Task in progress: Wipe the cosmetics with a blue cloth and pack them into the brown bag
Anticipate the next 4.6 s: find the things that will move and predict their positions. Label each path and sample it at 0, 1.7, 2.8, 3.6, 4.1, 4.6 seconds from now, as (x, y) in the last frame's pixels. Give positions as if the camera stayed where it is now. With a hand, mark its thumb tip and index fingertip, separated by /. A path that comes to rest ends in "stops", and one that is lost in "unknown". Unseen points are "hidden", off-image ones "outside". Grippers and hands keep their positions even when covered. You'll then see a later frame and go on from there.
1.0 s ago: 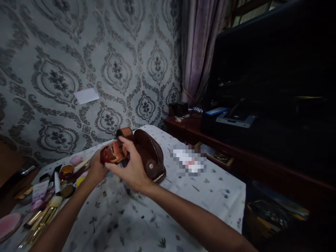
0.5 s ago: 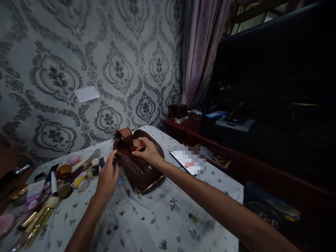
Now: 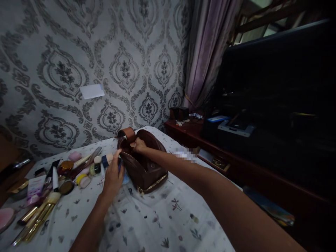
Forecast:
blue cloth: (125, 178) (125, 178) (116, 199) (88, 205) (88, 206) (82, 202)
left hand: (122, 163)/(120, 149) (124, 162)/(122, 148) (114, 190)/(117, 183) (157, 222)/(163, 213) unknown
right hand: (130, 150)/(133, 143) (131, 145)/(134, 143) (149, 183)/(140, 178) (102, 202)/(96, 198) (104, 204)/(97, 199) (104, 198)/(100, 203)

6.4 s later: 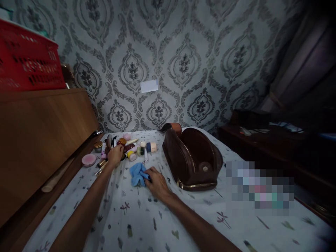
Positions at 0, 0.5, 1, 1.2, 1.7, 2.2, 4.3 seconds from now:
dark red bottle with white cap: (129, 148) (129, 148) (131, 146) (129, 147) (128, 149) (125, 168) (135, 162)
left hand: (124, 147)/(123, 147) (127, 149)/(126, 148) (131, 149)/(126, 148) (130, 150)/(124, 147) (128, 152)/(129, 147) (126, 171)/(128, 166) (128, 136)/(125, 134)
right hand: (147, 180)/(142, 173) (144, 181)/(141, 174) (145, 180)/(143, 173) (145, 180)/(142, 173) (143, 179)/(142, 165) (143, 179)/(141, 172) (145, 178)/(141, 175)

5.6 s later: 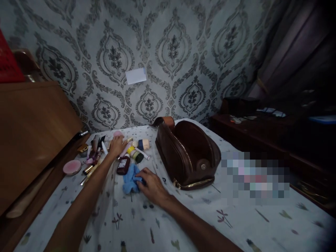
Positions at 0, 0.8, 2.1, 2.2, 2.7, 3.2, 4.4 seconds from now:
blue cloth: (131, 179) (131, 181) (135, 196) (132, 188) (129, 171) (121, 186) (133, 171)
dark red bottle with white cap: (123, 165) (123, 165) (123, 165) (123, 165) (129, 160) (129, 179) (137, 176)
left hand: (125, 141)/(123, 139) (127, 152)/(127, 149) (140, 206)/(140, 197) (133, 193)/(133, 193) (133, 167)/(128, 157) (130, 187)/(130, 168) (132, 177)/(135, 166)
right hand: (138, 183)/(134, 178) (138, 183)/(134, 179) (143, 171)/(140, 177) (142, 172)/(140, 178) (142, 174)/(140, 177) (138, 174)/(135, 167) (139, 172)/(140, 169)

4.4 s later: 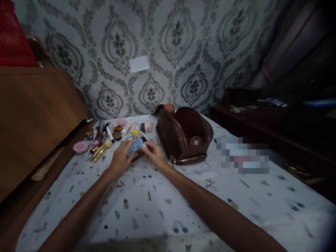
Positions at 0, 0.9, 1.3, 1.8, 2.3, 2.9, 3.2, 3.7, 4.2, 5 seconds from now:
blue cloth: (135, 146) (133, 149) (131, 153) (122, 149) (128, 157) (133, 154) (132, 159) (134, 157) (127, 156) (133, 153)
dark red bottle with white cap: (139, 150) (138, 152) (138, 151) (133, 152) (136, 156) (135, 160) (138, 158) (135, 162) (137, 157) (139, 154)
left hand: (134, 151)/(138, 143) (128, 155)/(134, 147) (127, 158)/(133, 159) (120, 150)/(126, 146) (124, 158)/(129, 158) (130, 156)/(136, 149) (128, 159)/(134, 161) (134, 159)/(139, 154) (131, 157)/(132, 157) (134, 158)/(135, 150)
right hand: (141, 147)/(141, 146) (142, 146)/(143, 144) (142, 145)/(143, 145) (140, 148)/(140, 143) (140, 147)/(140, 146) (139, 149)/(139, 145) (141, 148)/(140, 146) (140, 148)/(143, 148) (140, 147)/(147, 151) (141, 145)/(144, 152)

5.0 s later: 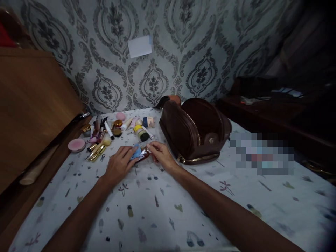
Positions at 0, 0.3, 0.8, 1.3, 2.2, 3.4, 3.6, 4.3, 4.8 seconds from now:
blue cloth: (136, 153) (131, 153) (136, 152) (127, 158) (128, 163) (132, 161) (134, 163) (135, 161) (136, 158)
left hand: (137, 158)/(138, 148) (135, 156)/(133, 151) (136, 156)/(138, 146) (128, 152)/(129, 152) (128, 151)/(131, 147) (132, 154)/(133, 156) (133, 155)/(136, 145) (134, 155)/(134, 154) (134, 145)/(133, 149)
right hand: (145, 144)/(148, 151) (145, 145)/(145, 147) (143, 149)/(145, 149) (145, 147)/(144, 145) (145, 148)/(143, 145) (144, 148)/(144, 144) (144, 147)/(149, 148) (150, 142)/(150, 145) (148, 147)/(144, 142)

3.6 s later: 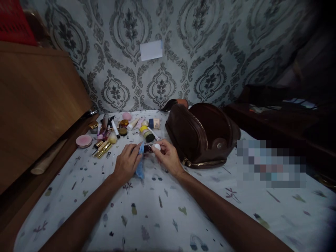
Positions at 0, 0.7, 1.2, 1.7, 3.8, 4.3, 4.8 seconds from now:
blue cloth: (140, 162) (141, 161) (142, 158) (144, 168) (141, 155) (138, 154) (152, 158)
dark red bottle with white cap: (149, 148) (151, 150) (152, 152) (153, 155) (149, 147) (147, 147) (146, 142)
left hand: (140, 154)/(143, 145) (140, 154)/(140, 154) (141, 144)/(139, 149) (148, 157)/(143, 160) (139, 146)/(139, 153) (130, 140)/(136, 150) (150, 152)/(146, 160)
right hand: (151, 146)/(156, 148) (157, 143)/(156, 146) (155, 148)/(150, 142) (156, 147)/(153, 144) (152, 152)/(155, 148) (151, 156)/(153, 153) (156, 152)/(156, 148)

